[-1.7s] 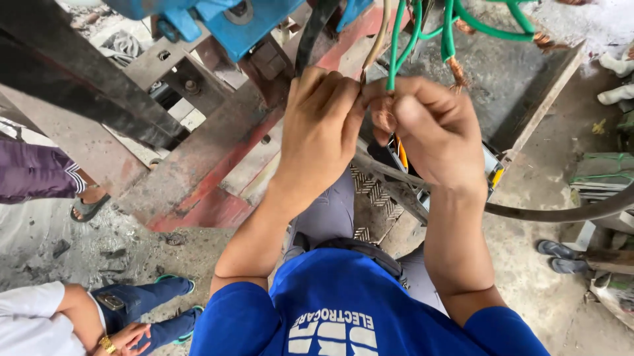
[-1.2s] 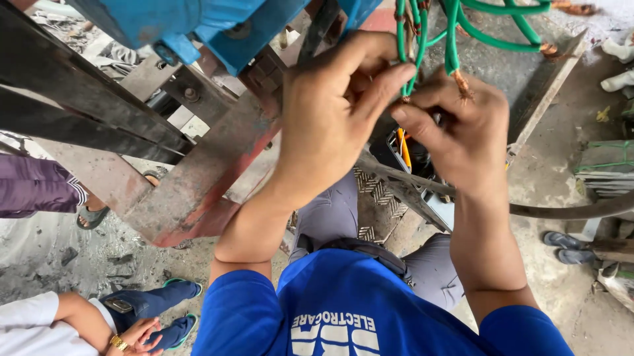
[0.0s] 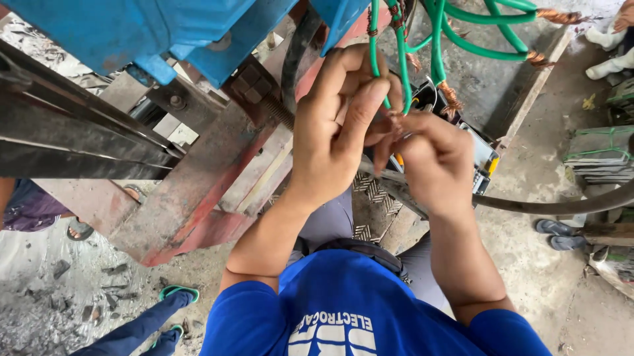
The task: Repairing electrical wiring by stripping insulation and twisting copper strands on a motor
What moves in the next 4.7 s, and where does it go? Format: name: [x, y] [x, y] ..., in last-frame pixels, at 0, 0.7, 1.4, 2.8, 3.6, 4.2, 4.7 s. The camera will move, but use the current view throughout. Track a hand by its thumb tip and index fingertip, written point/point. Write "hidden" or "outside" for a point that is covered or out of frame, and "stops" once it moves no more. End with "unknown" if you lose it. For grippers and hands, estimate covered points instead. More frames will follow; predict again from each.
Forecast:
thin green wire with stripped copper end: [374, 54] [362, 75] [355, 72] [357, 69] [358, 76] [363, 80] [364, 77]
thin green wire with stripped copper end: [403, 64] [393, 77] [393, 77] [385, 67] [378, 70] [379, 71] [384, 70]
left hand: [378, 85]/[384, 78] [356, 134]/[358, 124] [348, 126]/[344, 113] [350, 105]/[340, 119] [342, 124]/[342, 128] [346, 138]/[345, 137] [340, 135]/[344, 129]
right hand: [397, 130]/[381, 132] [458, 134]/[463, 120] [396, 206]/[390, 191] [373, 111]/[374, 115] [373, 134]/[365, 116] [370, 134]/[372, 141] [351, 132]/[365, 135]

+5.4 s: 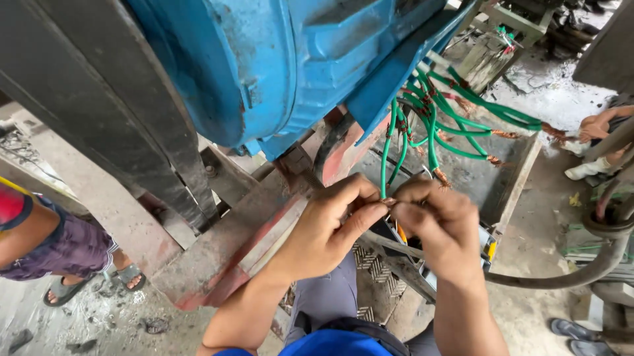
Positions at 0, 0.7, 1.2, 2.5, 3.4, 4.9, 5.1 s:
thin green wire with stripped copper end: [401, 158] [399, 162] [395, 159] [388, 157] [396, 152] [391, 148] [386, 150]
left hand: [381, 207]/[374, 214] [371, 201]/[374, 196] [371, 201]/[366, 206] [384, 189]/[383, 183] [388, 188]/[390, 189] [386, 197]/[386, 192] [383, 202]/[382, 196]
right hand: [402, 205]/[399, 216] [382, 210]/[388, 218] [384, 199]/[376, 200] [408, 183]/[404, 187] [404, 191]/[399, 194] [391, 203]/[392, 211] [392, 205]/[389, 210]

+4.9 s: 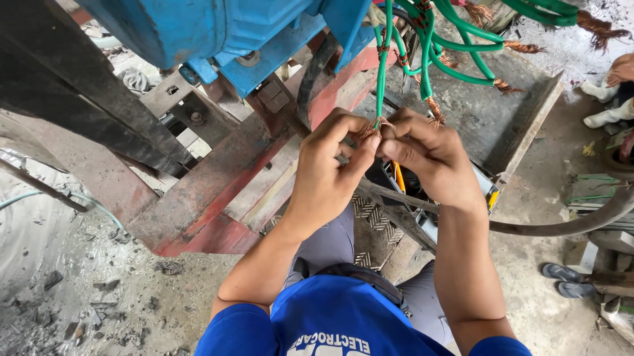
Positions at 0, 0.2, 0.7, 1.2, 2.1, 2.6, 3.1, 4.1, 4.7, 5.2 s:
thin green wire with stripped copper end: [379, 87] [371, 92] [371, 91] [354, 106] [379, 97] [375, 102] [369, 99] [368, 101] [383, 97] [375, 91]
thin green wire with stripped copper end: [383, 81] [378, 85] [380, 84] [384, 84] [383, 88] [373, 108] [379, 96] [380, 97] [374, 111] [383, 91]
left hand: [375, 138]/[375, 133] [372, 144]/[372, 138] [371, 138]/[368, 140] [348, 153]/[345, 157] [374, 138]/[369, 123] [364, 142]/[368, 133] [360, 149]/[359, 146] [359, 157]/[357, 148] [342, 165]/[344, 159] [375, 130]/[371, 112]
right hand: [382, 147]/[382, 155] [383, 149]/[379, 155] [386, 132]/[389, 135] [384, 144]/[378, 152] [388, 138]/[382, 144] [397, 136]/[395, 140] [384, 134]/[387, 134] [379, 152]/[374, 144] [389, 139]/[386, 150] [373, 147]/[371, 151]

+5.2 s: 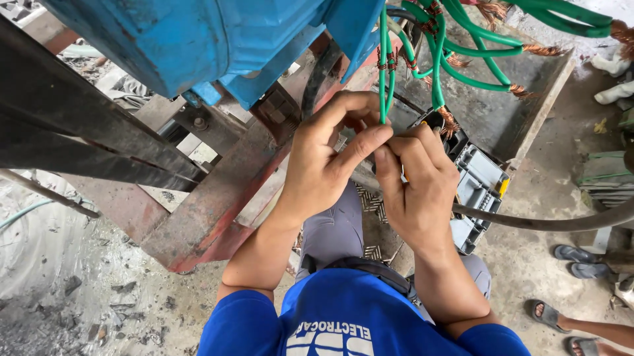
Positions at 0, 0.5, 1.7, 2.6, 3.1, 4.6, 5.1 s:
beige wire with stripped copper end: hidden hidden [369, 31] [376, 33] [373, 35] [373, 35] [375, 87]
left hand: [386, 131]/[380, 112] [372, 123]/[374, 114] [384, 111]/[378, 113] [374, 107]/[371, 117] [373, 108]/[369, 115] [376, 105]/[364, 114] [374, 110]/[368, 118]
right hand: [383, 147]/[381, 151] [461, 116]/[436, 127] [395, 121]/[385, 114] [392, 114]/[393, 113] [398, 110]/[398, 113] [415, 109]/[413, 108] [390, 103]/[393, 115]

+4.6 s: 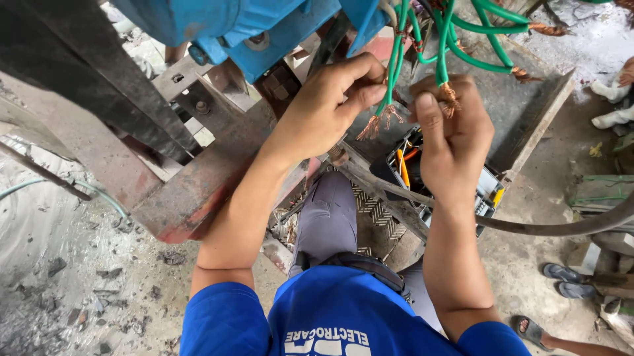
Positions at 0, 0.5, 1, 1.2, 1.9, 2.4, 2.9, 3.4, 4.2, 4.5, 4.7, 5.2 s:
thin green wire with stripped copper end: [391, 69] [391, 69] [391, 69] [391, 69] [397, 73] [408, 67] [408, 56] [420, 55] [404, 52] [402, 50] [402, 51] [408, 48]
thin green wire with stripped copper end: [398, 67] [398, 67] [398, 67] [399, 73] [390, 91] [403, 83] [412, 55] [395, 60] [417, 50] stops
beige wire with stripped copper end: [390, 17] [387, 72] [406, 57] [408, 58] [404, 74] [403, 46] [404, 43] [409, 59] [409, 43] stops
left hand: [387, 88]/[374, 98] [385, 94]/[377, 102] [366, 108]/[363, 107] [387, 130]/[379, 123] [385, 117]/[376, 119] [394, 109]/[388, 113] [408, 88]/[401, 68] [381, 82]/[385, 77] [396, 84]/[392, 45] [402, 91]/[396, 54] [401, 91]/[396, 60] [393, 75]/[401, 48]
right hand: [426, 96]/[423, 96] [401, 90]/[402, 104] [410, 85]/[397, 96] [412, 84]/[401, 73] [408, 95]/[401, 88] [407, 102]/[408, 95] [409, 86]/[409, 98] [422, 84]/[413, 102] [401, 85]/[407, 103] [401, 77]/[422, 105] [401, 78]/[433, 83] [410, 78]/[397, 92]

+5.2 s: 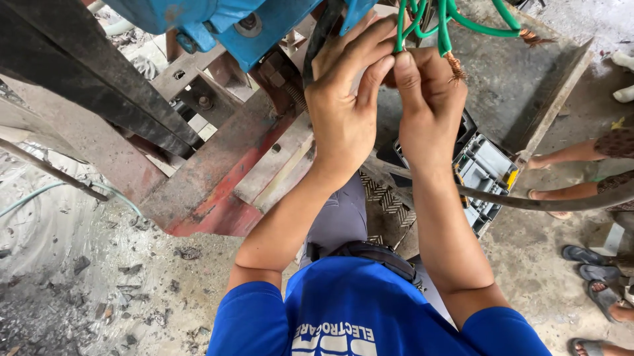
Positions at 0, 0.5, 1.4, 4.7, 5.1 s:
pliers with black and yellow handles: hidden hidden hidden [457, 177] [433, 214]
left hand: [386, 55]/[392, 25] [395, 56]/[399, 60] [393, 63]/[386, 66] [410, 46]/[425, 41] [414, 48]/[422, 45]
right hand: [403, 57]/[392, 73] [399, 64]/[387, 76] [401, 65]/[398, 71] [456, 190]/[464, 199] [415, 238]/[417, 213]

